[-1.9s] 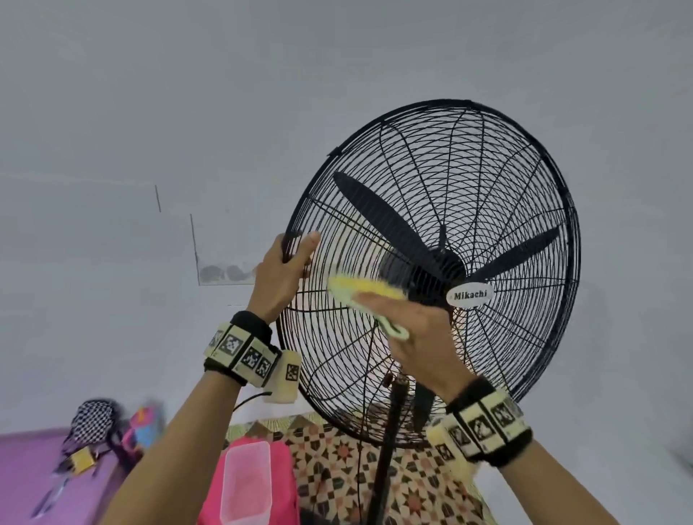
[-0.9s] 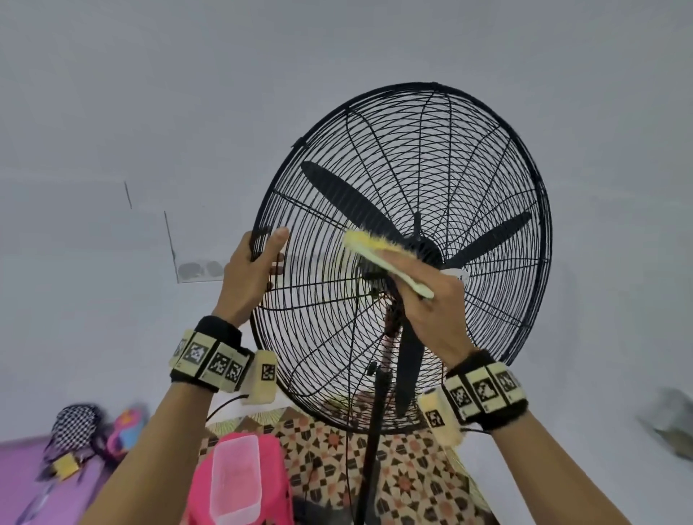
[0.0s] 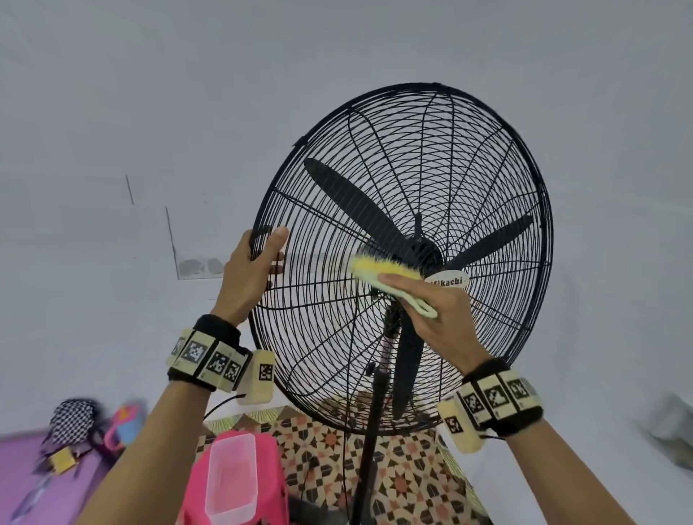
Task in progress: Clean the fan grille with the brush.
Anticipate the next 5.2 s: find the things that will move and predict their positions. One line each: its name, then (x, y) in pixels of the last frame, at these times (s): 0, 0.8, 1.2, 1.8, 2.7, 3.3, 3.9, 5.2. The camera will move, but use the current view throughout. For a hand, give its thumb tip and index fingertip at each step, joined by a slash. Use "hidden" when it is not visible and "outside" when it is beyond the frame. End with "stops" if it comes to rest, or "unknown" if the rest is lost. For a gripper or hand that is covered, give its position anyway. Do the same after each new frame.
yellow-green scrub brush: (388, 276) (411, 300) (425, 291) (439, 284) (416, 296) (275, 299) (254, 298) (365, 286)
left hand: (280, 226)/(277, 228) (278, 227)/(276, 232) (280, 228)/(276, 235) (282, 230)/(275, 236) (279, 238)/(272, 240) (312, 345)/(288, 319) stops
right hand: (400, 298)/(393, 274) (427, 314)/(419, 289) (444, 302)/(433, 280) (452, 306)/(440, 283) (430, 308)/(421, 283) (247, 280)/(253, 273) (243, 293)/(233, 274) (377, 294)/(368, 276)

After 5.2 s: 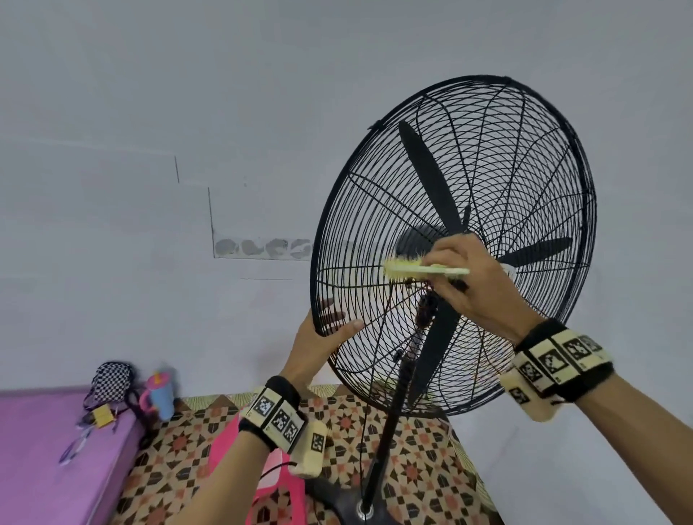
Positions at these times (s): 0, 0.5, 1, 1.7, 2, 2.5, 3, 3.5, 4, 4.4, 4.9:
yellow-green scrub brush: (418, 268) (426, 274) (400, 292) (410, 297) (452, 287) (466, 292) (510, 292) (487, 284) (496, 286) (507, 286) (330, 299)
left hand: (362, 320)/(339, 299) (360, 260)/(341, 249) (360, 260)/(340, 253) (361, 261)/(342, 254) (361, 260)/(342, 252) (365, 261)/(342, 250) (366, 260)/(344, 253) (365, 262)/(344, 254) (366, 262)/(344, 254) (349, 258)/(345, 251) (356, 257)/(349, 241)
right hand: (429, 277)/(422, 260) (438, 287)/(443, 262) (413, 298)/(409, 309) (423, 308)/(418, 318) (461, 296)/(456, 306) (479, 301)/(474, 311) (512, 296)/(504, 305) (502, 292)/(496, 299) (511, 291)/(504, 302) (513, 285)/(508, 300) (307, 331)/(310, 326)

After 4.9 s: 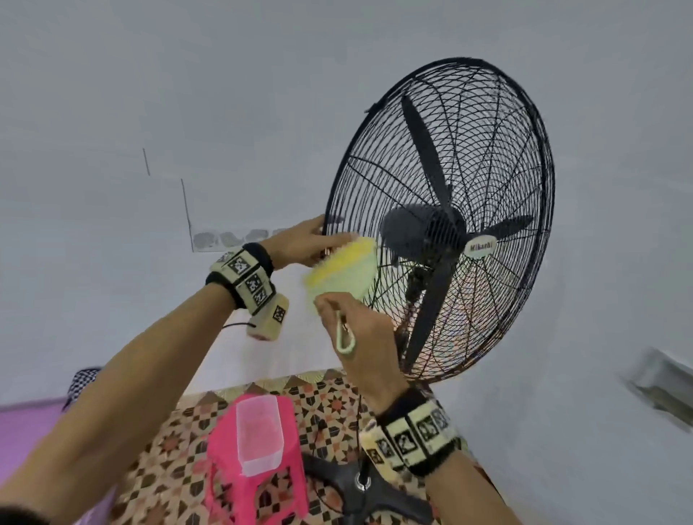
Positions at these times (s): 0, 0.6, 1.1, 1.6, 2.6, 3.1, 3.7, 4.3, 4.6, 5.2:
yellow-green scrub brush: (342, 273) (344, 327) (355, 364) (363, 341) (376, 289) (378, 301) (390, 321) (401, 288) (408, 281) (421, 313)
black pedestal fan head with grille: (441, 223) (431, 224) (436, 225) (444, 225) (457, 221) stops
left hand: (360, 233)/(348, 221) (353, 236)/(343, 228) (355, 235)/(343, 229) (352, 234)/(343, 231) (351, 235)/(346, 233) (355, 234)/(346, 238) (353, 236)/(348, 243) (353, 226)/(338, 239) (351, 227)/(337, 239) (365, 245)/(325, 235)
right hand: (324, 303)/(324, 300) (321, 356)/(322, 362) (321, 381)/(324, 385) (338, 351)/(339, 354) (366, 302)/(362, 312) (373, 306)/(370, 321) (399, 309)/(392, 320) (403, 295)/(402, 308) (411, 286)/(406, 297) (420, 307)/(422, 320)

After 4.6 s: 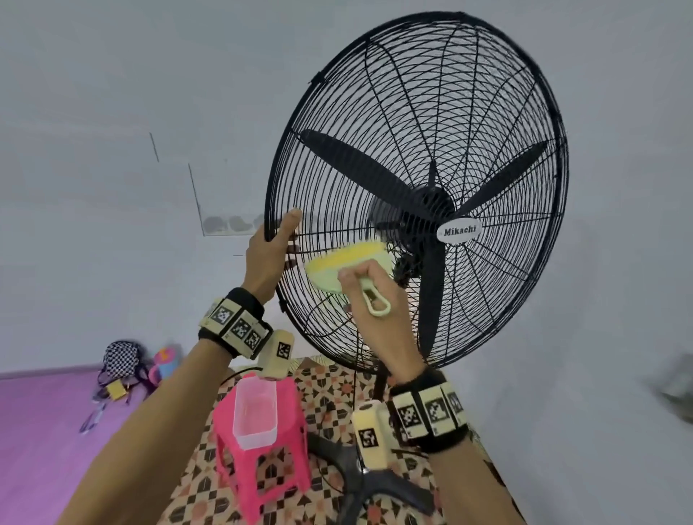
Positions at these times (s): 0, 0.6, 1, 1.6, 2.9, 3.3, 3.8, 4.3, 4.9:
yellow-green scrub brush: (348, 267) (376, 303) (377, 297) (396, 264) (430, 250) (430, 235) (439, 241) (449, 256) (446, 259)
left hand: (294, 209)/(295, 223) (310, 229)/(278, 218) (310, 228)/(279, 218) (313, 227)/(283, 219) (313, 231)/(283, 222) stops
right hand: (347, 274)/(346, 285) (375, 296)/(377, 310) (373, 289)/(376, 307) (402, 262)/(395, 278) (436, 244)/(433, 260) (439, 233)/(434, 249) (447, 245)/(447, 260) (458, 243)/(458, 258) (455, 260)/(472, 233)

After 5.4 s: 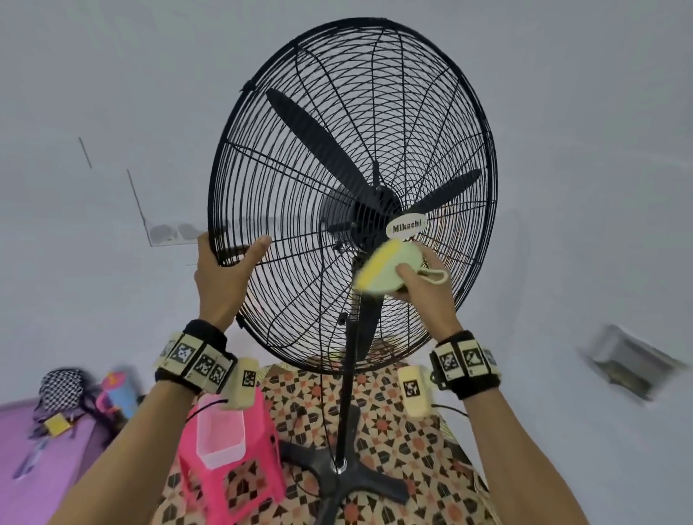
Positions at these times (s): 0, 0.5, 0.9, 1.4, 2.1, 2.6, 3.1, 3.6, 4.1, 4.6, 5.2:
yellow-green scrub brush: (389, 267) (386, 269) (377, 288) (385, 272) (365, 300) (346, 321) (305, 366) (326, 350) (284, 378) (313, 373) (302, 371)
black pedestal fan head with grille: (365, 203) (364, 203) (363, 202) (362, 204) (359, 205) (356, 206) (351, 207) (349, 211) stops
left hand: (264, 238)/(232, 232) (266, 238)/(231, 230) (277, 291)/(252, 268) (274, 289)/(270, 292) (277, 288)/(267, 284) (281, 288)/(273, 294) (278, 288)/(269, 291) (281, 290)/(269, 288) (275, 295)/(267, 285) stops
right hand: (400, 268)/(415, 242) (402, 276)/(417, 253) (394, 301)/(408, 269) (399, 294)/(421, 266) (381, 321)/(402, 287) (359, 345)/(382, 308) (323, 385)/(344, 347) (335, 377)/(366, 343) (268, 403)/(274, 392) (291, 381)/(298, 376) (290, 379)/(289, 377)

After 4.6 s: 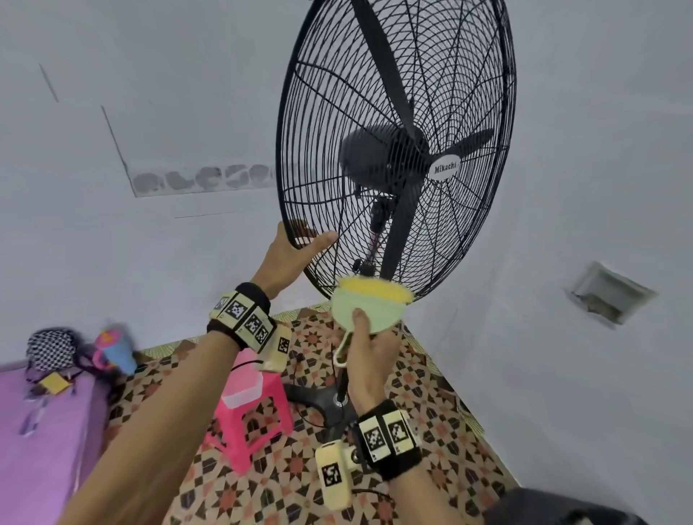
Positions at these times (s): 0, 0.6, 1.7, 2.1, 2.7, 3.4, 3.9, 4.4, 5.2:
yellow-green scrub brush: (368, 304) (358, 303) (378, 316) (381, 317) (346, 309) (361, 309) (358, 303) (359, 301) (401, 297)
black pedestal fan head with grille: (400, 145) (400, 146) (403, 144) (403, 145) (408, 145) (413, 145) stops
left hand: (331, 232)/(307, 224) (337, 234)/(312, 227) (343, 251)/(310, 229) (341, 254)/(308, 232) (347, 250)/(313, 230) (344, 252)/(315, 237) (347, 248)/(326, 240) (344, 244)/(317, 241) (325, 235)/(304, 234)
right hand: (350, 313)/(352, 308) (346, 311)/(346, 310) (358, 321)/(358, 320) (360, 325)/(362, 324) (337, 324)/(337, 320) (369, 321)/(372, 313) (368, 318)/(370, 312) (372, 318)/(372, 315) (406, 307)/(412, 280)

